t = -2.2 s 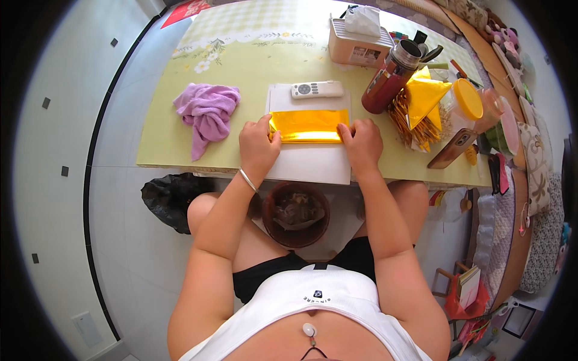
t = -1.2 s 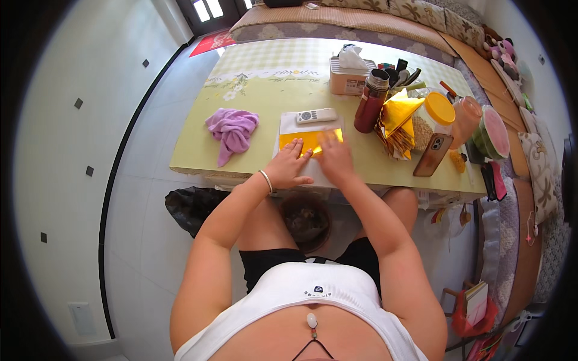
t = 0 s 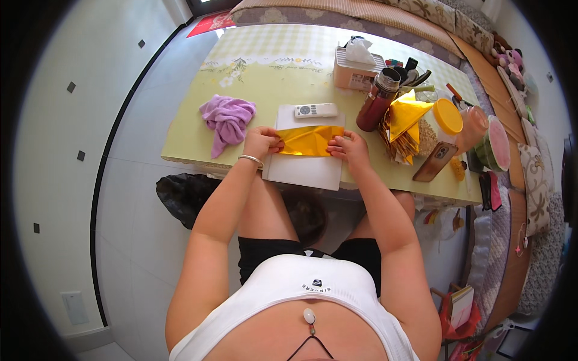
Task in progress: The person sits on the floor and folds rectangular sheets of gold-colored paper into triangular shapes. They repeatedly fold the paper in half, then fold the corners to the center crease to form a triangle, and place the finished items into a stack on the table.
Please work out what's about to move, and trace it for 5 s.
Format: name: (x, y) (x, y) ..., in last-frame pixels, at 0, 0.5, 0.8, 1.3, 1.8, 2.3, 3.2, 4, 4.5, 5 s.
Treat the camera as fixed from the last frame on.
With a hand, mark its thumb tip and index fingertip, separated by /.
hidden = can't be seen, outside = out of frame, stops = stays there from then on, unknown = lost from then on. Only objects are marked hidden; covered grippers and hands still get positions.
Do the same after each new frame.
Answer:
gold foil paper sheet: (309, 141) (310, 144) (310, 151) (310, 151) (310, 153) (310, 154) (314, 152) (297, 132) (284, 156) (268, 143)
white paper sheet: (305, 163) (305, 163) (305, 163) (305, 163) (305, 163) (305, 163) (305, 163) (313, 132) (302, 144) (297, 156)
white remote control: (315, 111) (315, 111) (315, 111) (315, 111) (315, 111) (315, 111) (315, 111) (314, 128) (312, 124) (321, 113)
left hand: (278, 137)/(279, 134) (280, 136)/(279, 138) (282, 146)/(279, 149) (281, 151)/(275, 152) (281, 155)/(274, 155) (282, 152)/(287, 138) (304, 160)/(298, 154) (282, 137)/(286, 135) (277, 156)/(279, 155) (260, 149)/(267, 150)
right hand: (337, 136)/(337, 133) (339, 136)/(340, 141) (338, 147)/(340, 153) (340, 147)/(341, 153) (340, 150)/(342, 154) (343, 152)/(348, 152) (342, 158)/(340, 155) (333, 155)/(331, 131) (332, 150)/(318, 134) (329, 175)/(316, 139)

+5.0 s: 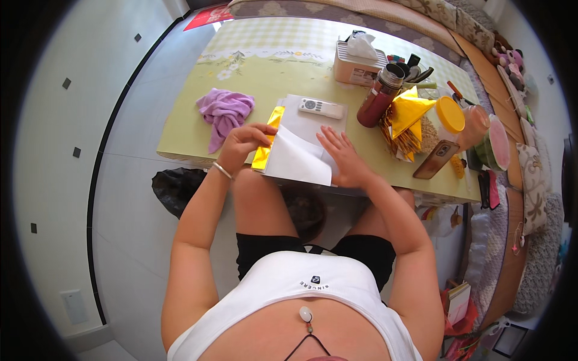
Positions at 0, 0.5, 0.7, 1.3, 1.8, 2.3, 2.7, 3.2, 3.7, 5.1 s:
gold foil paper sheet: (268, 138) (303, 138) (304, 137) (301, 143) (299, 140) (304, 137) (306, 138) (305, 137) (302, 134) (296, 137)
left hand: (259, 144)/(267, 145) (297, 144)/(298, 141) (302, 185)/(303, 163) (285, 163)/(285, 159) (276, 142)/(273, 134) (309, 166)/(301, 137) (308, 166)/(303, 137) (308, 165)/(307, 140) (308, 171)/(303, 138) (306, 148)/(299, 151)
right hand: (329, 171)/(316, 134) (325, 179)/(317, 166) (319, 177)/(313, 167) (320, 153)/(323, 150) (322, 135)/(327, 134) (328, 130)/(333, 132) (328, 130)/(334, 132) (329, 126)/(335, 128) (301, 169)/(308, 137) (319, 141)/(322, 133)

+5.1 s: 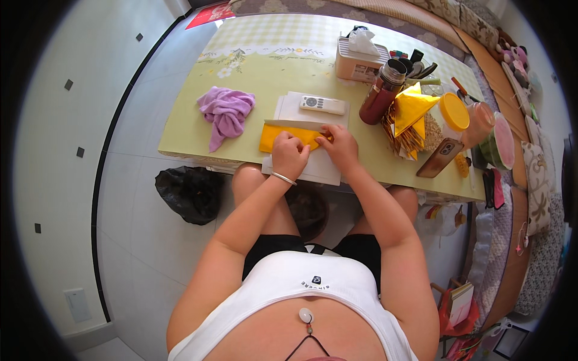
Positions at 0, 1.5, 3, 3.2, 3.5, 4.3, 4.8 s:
gold foil paper sheet: (296, 135) (304, 146) (298, 149) (300, 142) stops
left hand: (307, 146)/(300, 149) (290, 177)/(301, 160) (280, 168)/(280, 164) (283, 150)/(281, 142) (283, 145)/(280, 132) (285, 142)/(283, 130) (288, 156)/(284, 150)
right hand: (320, 139)/(323, 131) (320, 166)/(312, 158) (305, 166)/(308, 162) (299, 159)/(305, 158) (301, 157)/(307, 158) (301, 155)/(298, 143) (303, 154)/(299, 138)

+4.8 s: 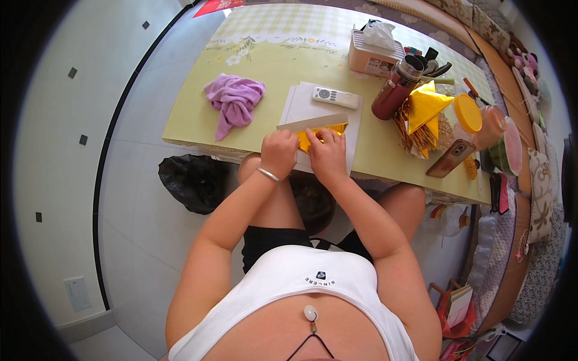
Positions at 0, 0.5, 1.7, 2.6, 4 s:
gold foil paper sheet: (309, 133) (319, 139) (317, 140) (317, 115) (415, 116)
left hand: (296, 147)/(293, 142) (304, 137)/(304, 126) (301, 153)/(300, 138) (286, 125)/(281, 120) (388, 136)/(383, 134)
right hand: (312, 146)/(309, 130) (334, 122)/(325, 100) (337, 147)/(336, 125) (352, 124)/(352, 121) (425, 158)/(416, 153)

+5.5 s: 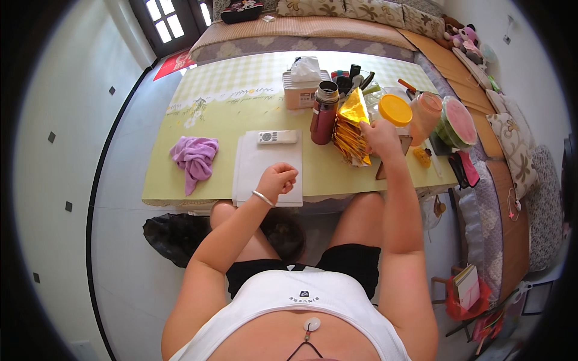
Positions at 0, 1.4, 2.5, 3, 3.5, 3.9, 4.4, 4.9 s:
gold foil paper sheet: hidden (275, 162) (271, 167) (269, 167) (268, 169) (270, 169) (267, 173) (269, 181)
left hand: (295, 172)/(293, 174) (246, 174)/(244, 177) (243, 175)/(238, 180) (254, 179)/(260, 169) (246, 188)/(244, 167) (244, 172)/(243, 161) (243, 169)/(243, 170) (246, 183)/(239, 185)
right hand: (362, 124)/(369, 135) (299, 165)/(307, 168) (293, 166)/(303, 167) (289, 164)/(297, 149) (295, 182)/(298, 162) (293, 162)/(297, 153) (292, 158)/(294, 162) (293, 174)/(298, 180)

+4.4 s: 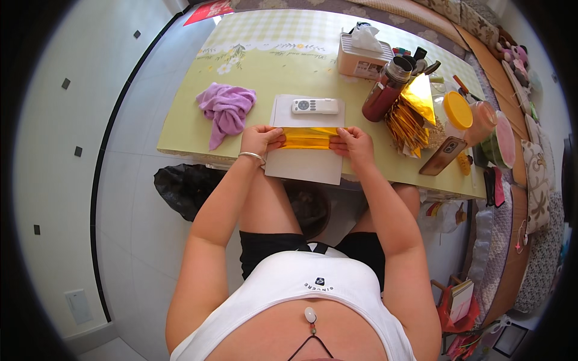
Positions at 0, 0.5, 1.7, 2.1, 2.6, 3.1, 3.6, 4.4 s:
gold foil paper sheet: (307, 138) (307, 147) (305, 147) (309, 146) (312, 142) (306, 144) (308, 145) (303, 114)
white paper sheet: (305, 157) (305, 157) (305, 157) (305, 157) (305, 157) (305, 157) (305, 157) (306, 111)
left hand: (280, 129)/(280, 130) (280, 144)/(271, 145) (286, 157)/(296, 142) (294, 155)/(291, 145) (304, 152)/(301, 147) (305, 162)/(300, 141) (295, 156)/(290, 145) (282, 113)/(282, 118)
right hand: (338, 128)/(339, 133) (335, 145)/(339, 153) (308, 169)/(311, 144) (335, 156)/(334, 153) (328, 154)/(324, 142) (309, 166)/(310, 145) (332, 157)/(330, 152) (322, 155)/(338, 120)

